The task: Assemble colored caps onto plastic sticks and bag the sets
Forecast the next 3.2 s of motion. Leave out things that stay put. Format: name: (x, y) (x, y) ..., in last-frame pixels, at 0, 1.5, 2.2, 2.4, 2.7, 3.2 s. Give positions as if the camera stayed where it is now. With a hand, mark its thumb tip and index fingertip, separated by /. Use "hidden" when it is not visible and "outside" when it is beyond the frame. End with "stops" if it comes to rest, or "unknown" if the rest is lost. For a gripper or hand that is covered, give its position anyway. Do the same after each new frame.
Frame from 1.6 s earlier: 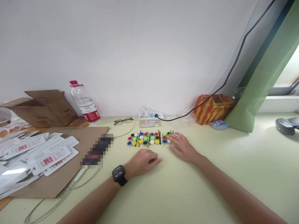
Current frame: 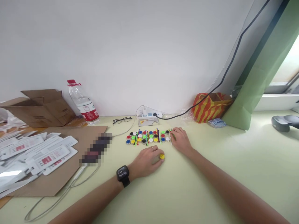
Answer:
yellow plastic stick: hidden hidden (174, 142) (164, 151) (160, 155) (160, 155)
right hand: (172, 135)/(170, 136) (174, 134)/(172, 135) (171, 146)/(173, 150) (169, 149)/(166, 151) (168, 152)/(164, 153) (167, 155)/(162, 157)

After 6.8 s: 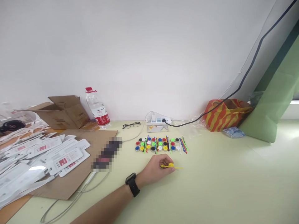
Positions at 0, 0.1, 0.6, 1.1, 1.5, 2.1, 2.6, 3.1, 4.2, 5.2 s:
yellow plastic cap: (171, 165) (171, 165) (170, 163) (169, 163) (170, 161) (172, 160) (173, 162) (172, 162) (176, 164) (176, 178)
yellow plastic stick: (171, 167) (171, 167) (170, 165) (169, 165) (170, 162) (172, 161) (173, 164) (172, 163) (177, 164) (175, 179)
left hand: (176, 170)/(173, 167) (176, 170)/(173, 167) (176, 168)/(172, 165) (175, 167)/(171, 166) (173, 163)/(170, 164) (173, 163)/(172, 158) (173, 163)/(172, 159) (172, 162)/(172, 158) (176, 168)/(176, 164) (176, 166)/(175, 169)

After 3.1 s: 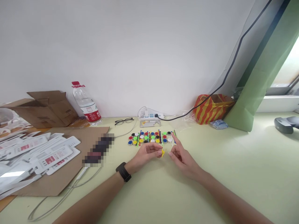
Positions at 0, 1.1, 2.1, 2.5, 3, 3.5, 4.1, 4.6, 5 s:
yellow plastic cap: (163, 152) (167, 155) (166, 167) (166, 167) (166, 167) (166, 167) (162, 159) (158, 154) (159, 154)
yellow plastic stick: (163, 154) (167, 154) (166, 167) (166, 167) (166, 167) (165, 167) (165, 162) (160, 157) (159, 154)
white plastic cap: (170, 140) (170, 140) (170, 140) (170, 140) (170, 140) (170, 140) (169, 140) (172, 137) (170, 146)
white plastic stick: (172, 140) (172, 140) (172, 140) (172, 140) (172, 142) (173, 138) (171, 141) (175, 137) (171, 172)
left hand: (163, 153)/(163, 149) (166, 157)/(166, 154) (166, 156)/(165, 159) (165, 158)/(165, 161) (165, 156)/(165, 160) (170, 168)/(169, 161) (162, 162)/(168, 160) (160, 155)/(165, 151) (169, 163)/(171, 163)
right hand: (170, 153)/(167, 152) (168, 156)/(171, 161) (175, 145)/(173, 144) (174, 138)/(171, 139) (174, 139)/(172, 141) (176, 138)/(174, 139) (171, 142)/(169, 140) (173, 138)/(172, 137) (167, 167)/(168, 169)

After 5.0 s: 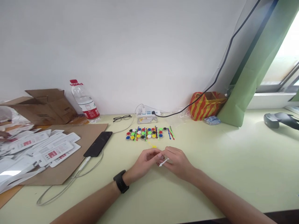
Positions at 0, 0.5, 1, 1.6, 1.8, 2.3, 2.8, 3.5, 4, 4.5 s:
white plastic cap: (164, 140) (160, 153) (156, 148) (158, 154) (159, 155) (158, 156) (156, 155) (159, 154) stops
white plastic stick: (164, 162) (171, 141) (162, 150) (156, 154) (155, 157) (164, 158) (155, 157) (160, 160) (159, 153) (161, 156)
left hand: (162, 155)/(165, 155) (161, 152)/(162, 150) (151, 141)/(158, 145) (152, 144)/(161, 151) (155, 147)/(162, 153) (159, 152)/(162, 154) (160, 155)/(160, 155) (159, 155)/(159, 150) (158, 152)/(159, 148) (159, 154)/(160, 150)
right hand: (161, 159)/(162, 160) (170, 145)/(171, 152) (167, 148)/(168, 154) (164, 155)/(162, 156) (165, 154)/(164, 157) (165, 157)/(162, 160) (165, 157)/(163, 159) (169, 150)/(167, 136) (169, 153)/(171, 166) (164, 156)/(163, 157)

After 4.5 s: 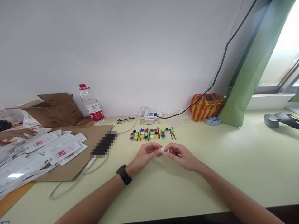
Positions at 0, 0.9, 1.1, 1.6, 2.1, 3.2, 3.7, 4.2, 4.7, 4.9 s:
yellow plastic cap: hidden hidden hidden (157, 148) (157, 148) (157, 148) (163, 157) (169, 157) (177, 152) (181, 150)
yellow plastic stick: hidden hidden hidden (157, 149) (157, 149) (157, 149) (164, 159) (169, 158) (185, 148) (189, 148)
white plastic cap: (163, 150) (158, 146) (157, 144) (153, 141) (153, 143) (160, 152) (160, 160) hidden hidden hidden
white plastic stick: (164, 152) (157, 147) (157, 145) (153, 142) (154, 147) (159, 152) (161, 161) hidden hidden hidden
left hand: (162, 151)/(163, 148) (160, 147)/(160, 144) (159, 146)/(159, 142) (154, 141)/(153, 139) (154, 142)/(152, 143) (159, 155)/(162, 146) (160, 164)/(166, 149) (162, 159)/(162, 152) (161, 159)/(164, 158) (161, 160)/(164, 159)
right hand: (166, 153)/(166, 154) (175, 140)/(177, 154) (176, 139)/(177, 152) (176, 138)/(177, 151) (175, 140)/(177, 152) (167, 156)/(163, 147) (166, 156)/(163, 151) (170, 163)/(166, 161) (188, 153)/(179, 150) (193, 151)/(182, 149)

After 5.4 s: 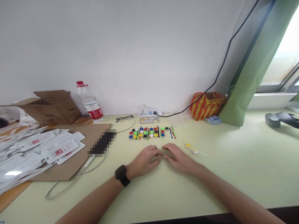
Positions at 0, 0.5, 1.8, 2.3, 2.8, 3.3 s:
blue plastic stick: (171, 133) (171, 133) (171, 134) (172, 141) (170, 139) (167, 136)
right hand: (168, 157)/(163, 151) (178, 142)/(176, 139) (172, 146)/(170, 143) (175, 145)/(171, 143) (176, 143)/(174, 145) (176, 144)/(168, 141)

